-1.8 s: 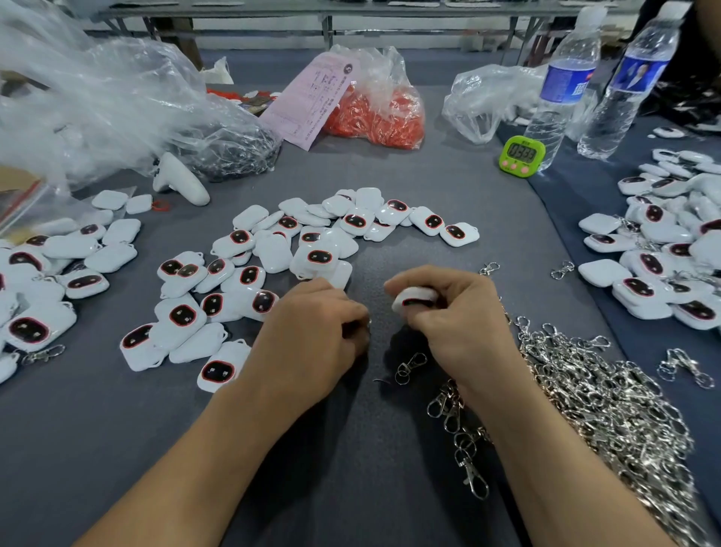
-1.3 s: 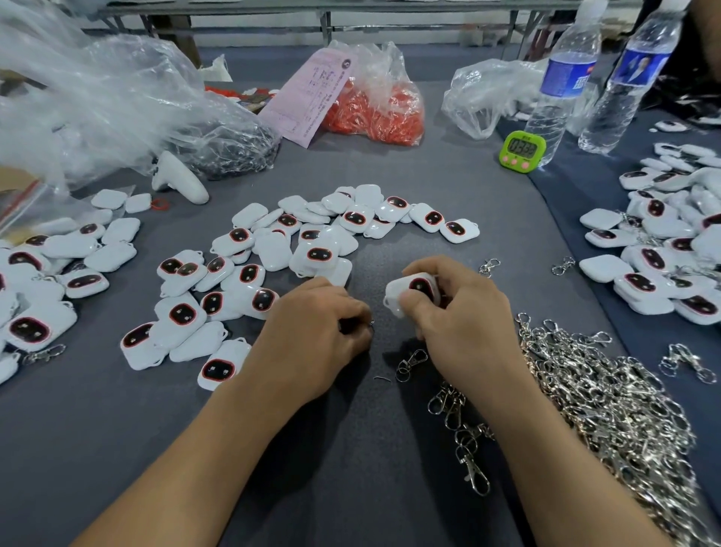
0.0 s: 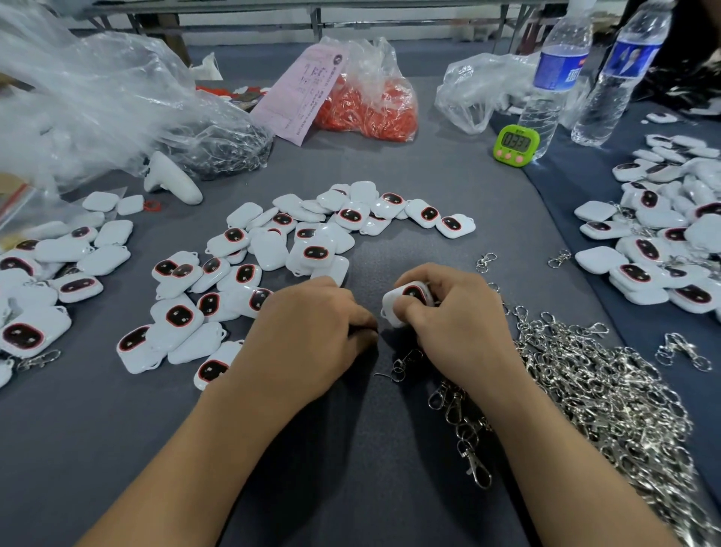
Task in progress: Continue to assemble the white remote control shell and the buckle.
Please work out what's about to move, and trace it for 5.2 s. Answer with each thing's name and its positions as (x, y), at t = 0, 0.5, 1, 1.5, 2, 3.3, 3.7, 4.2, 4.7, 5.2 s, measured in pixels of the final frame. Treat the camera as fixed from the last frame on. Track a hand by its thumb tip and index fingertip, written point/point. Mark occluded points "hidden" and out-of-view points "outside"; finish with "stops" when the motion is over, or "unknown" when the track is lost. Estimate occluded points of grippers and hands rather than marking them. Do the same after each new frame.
white remote control shell: (407, 302) (423, 304) (421, 325) (432, 298) (430, 301) (408, 306) (407, 311) (405, 308) (411, 300) (404, 288)
silver metal buckle: hidden hidden (362, 336) (380, 309) (384, 319) (374, 327) (371, 328) (370, 318) (389, 326) (384, 321)
left hand: (379, 330)/(380, 326) (389, 344)/(387, 326) (371, 294)/(379, 303) (373, 297)/(378, 292) (373, 320)/(383, 315) (379, 324)/(392, 320) (383, 324)/(386, 323) (382, 320)/(377, 317) (391, 301)/(394, 314) (385, 298)/(394, 305)
right hand: (397, 301)/(396, 296) (403, 312)/(396, 296) (408, 304)/(404, 315) (388, 295)/(385, 301) (388, 303)/(379, 301) (402, 309)/(402, 292) (401, 313)/(395, 301) (402, 314)/(396, 298) (408, 301)/(400, 286) (400, 288)/(391, 273)

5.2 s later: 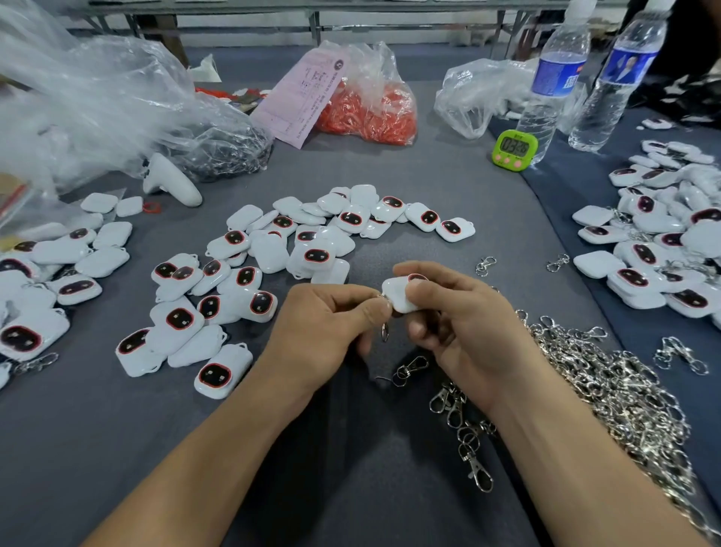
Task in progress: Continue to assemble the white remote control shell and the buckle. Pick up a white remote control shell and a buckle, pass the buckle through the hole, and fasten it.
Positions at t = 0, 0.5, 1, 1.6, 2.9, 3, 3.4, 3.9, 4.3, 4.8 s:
white remote control shell: (406, 292) (402, 290) (405, 279) (395, 287) (392, 295) (387, 297) (685, 249) stops
silver metal buckle: (385, 325) (381, 305) (378, 298) (374, 312) hidden hidden hidden hidden hidden hidden
silver metal buckle: (409, 370) (409, 370) (409, 370) (409, 370) (409, 370) (409, 370) (409, 370) (406, 358) (373, 344) (366, 350)
silver metal buckle: (486, 266) (486, 266) (486, 266) (486, 266) (486, 266) (486, 266) (486, 266) (487, 267) (439, 292) hidden
left hand: (387, 302)/(396, 309) (385, 301)/(396, 295) (375, 307)/(371, 316) (368, 335)/(359, 340) (375, 326)/(351, 351) (371, 322)/(355, 341) (402, 326)/(396, 305) (418, 362)/(424, 353) (405, 344)/(402, 343) (377, 318)/(379, 289)
right hand: (402, 292)/(393, 277) (404, 284)/(391, 273) (402, 278)/(393, 255) (390, 288)/(377, 269) (385, 295)/(379, 284) (379, 302)/(375, 290) (560, 227)/(522, 217) (468, 274)/(496, 280) (480, 274)/(515, 273) (420, 314)/(394, 299)

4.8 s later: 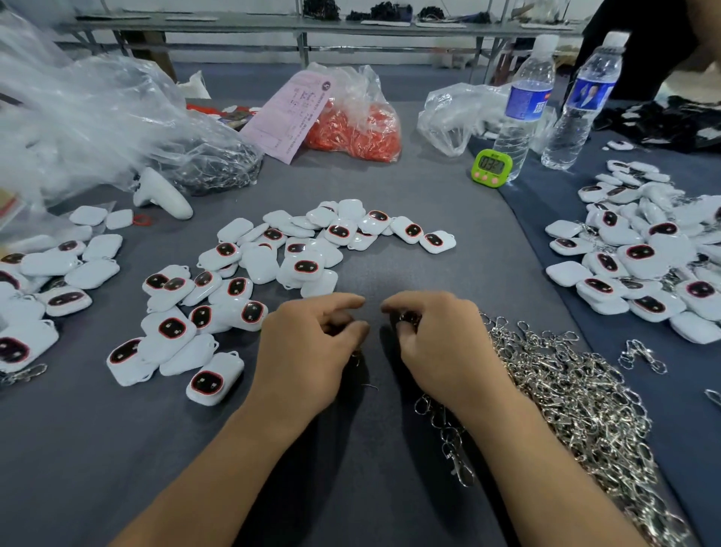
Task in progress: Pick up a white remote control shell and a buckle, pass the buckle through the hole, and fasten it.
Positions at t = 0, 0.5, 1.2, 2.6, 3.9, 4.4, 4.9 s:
white remote control shell: (302, 270) (302, 270) (302, 268) (399, 305) (416, 305) (414, 310) (420, 311)
silver metal buckle: (354, 352) (358, 312) hidden (369, 342) (375, 318) (377, 335) (376, 336)
left hand: (365, 325)/(366, 297) (355, 308)/(363, 293) (341, 304)/(337, 282) (362, 323)/(364, 320) (371, 319)/(377, 312) (373, 331)/(381, 320) (330, 307)/(331, 314)
right hand: (404, 320)/(381, 307) (368, 317)/(358, 311) (324, 274)/(298, 255) (369, 331)/(376, 320) (384, 312)/(380, 316) (385, 316)/(376, 320) (392, 318)/(388, 323)

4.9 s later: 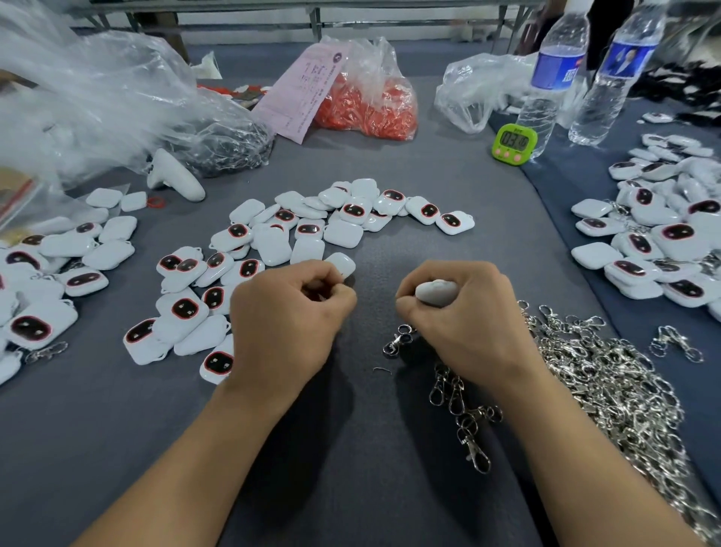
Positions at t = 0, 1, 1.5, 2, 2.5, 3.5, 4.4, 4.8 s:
white remote control shell: (436, 293) (432, 297) (427, 296) (413, 296) (405, 301) (401, 309) (412, 300) (413, 291)
silver metal buckle: (389, 318) (385, 320) (374, 325) (377, 323) (379, 321) (373, 314) (383, 336) (384, 323)
left hand: (342, 289)/(343, 296) (379, 318)/(388, 319) (370, 316)/(370, 331) (379, 329)/(376, 321) (385, 332)/(393, 322) (387, 324)/(382, 317) (389, 315)/(389, 308) (387, 303)/(395, 317)
right hand: (406, 300)/(401, 305) (388, 311)/(387, 313) (383, 303)/(379, 303) (416, 314)/(391, 288) (406, 307)/(391, 289) (401, 317)/(386, 310) (412, 300)/(393, 299) (412, 295)/(396, 287)

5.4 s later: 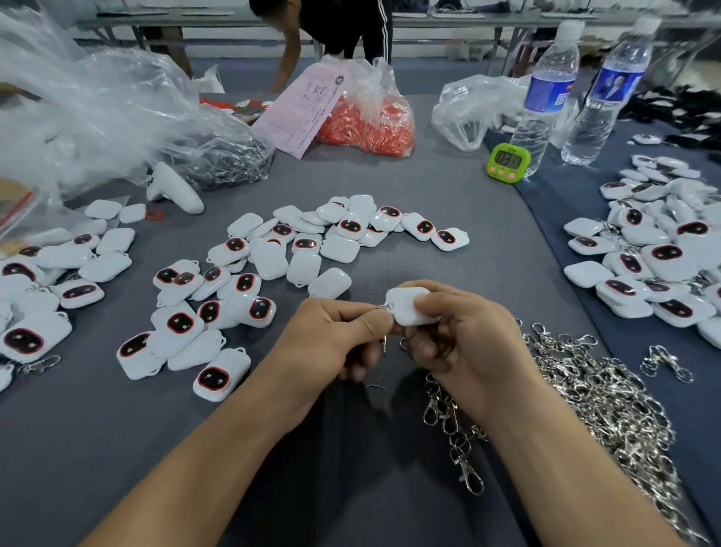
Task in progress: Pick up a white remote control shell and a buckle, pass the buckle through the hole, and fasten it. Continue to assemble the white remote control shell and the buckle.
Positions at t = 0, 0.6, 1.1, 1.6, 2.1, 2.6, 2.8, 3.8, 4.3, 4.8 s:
white remote control shell: (411, 306) (410, 305) (397, 307) (381, 316) (408, 308) (581, 235) (684, 279) stops
white remote control shell: (329, 284) (329, 284) (329, 284) (329, 284) (329, 284) (329, 284) (329, 284) (339, 289) (402, 290) (398, 303)
silver metal buckle: (384, 336) (377, 336) (369, 320) (385, 330) (402, 340) (586, 274) hidden hidden hidden hidden
silver metal buckle: hidden hidden hidden hidden hidden (413, 334) (413, 334) (344, 333) (367, 332) (368, 326)
left hand: (389, 315)/(402, 333) (389, 312)/(394, 327) (375, 323)/(358, 341) (372, 333)/(348, 340) (394, 335)/(368, 352) (386, 325)/(376, 308) (426, 352)/(410, 291) (334, 293)/(340, 294) (369, 310)/(368, 307) (375, 300)/(373, 309)
right hand: (411, 309)/(392, 302) (411, 307)/(389, 300) (398, 309)/(382, 301) (374, 313)/(368, 313) (404, 305)/(390, 307) (574, 235)/(546, 232) (490, 251)/(486, 245) (345, 304)/(330, 275) (397, 282)/(396, 301) (371, 330)/(377, 332)

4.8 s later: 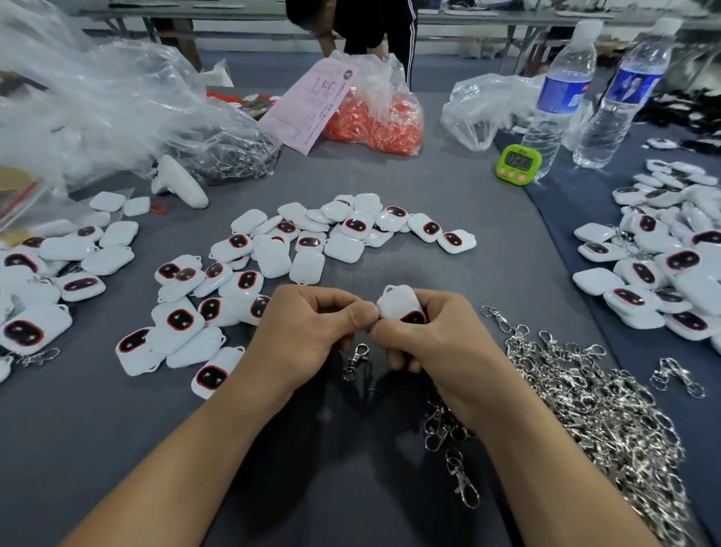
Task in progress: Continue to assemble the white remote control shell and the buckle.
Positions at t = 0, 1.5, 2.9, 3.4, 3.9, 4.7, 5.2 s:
white remote control shell: (402, 307) (409, 314) (386, 333) (393, 327) (402, 308) (392, 323) (410, 314)
silver metal buckle: (371, 329) (379, 347) (365, 346) (375, 347) (372, 341) (370, 344) (380, 334)
left hand: (378, 303)/(376, 312) (368, 343)/(379, 336) (376, 342)/(370, 338) (371, 346)/(370, 344) (372, 334)/(366, 332) (373, 332)/(369, 331) (384, 321)/(385, 317)
right hand: (374, 333)/(379, 335) (390, 328)/(384, 336) (389, 346)/(372, 337) (386, 340)/(379, 333) (388, 306)/(395, 288) (387, 321)/(381, 315) (408, 309)/(396, 304)

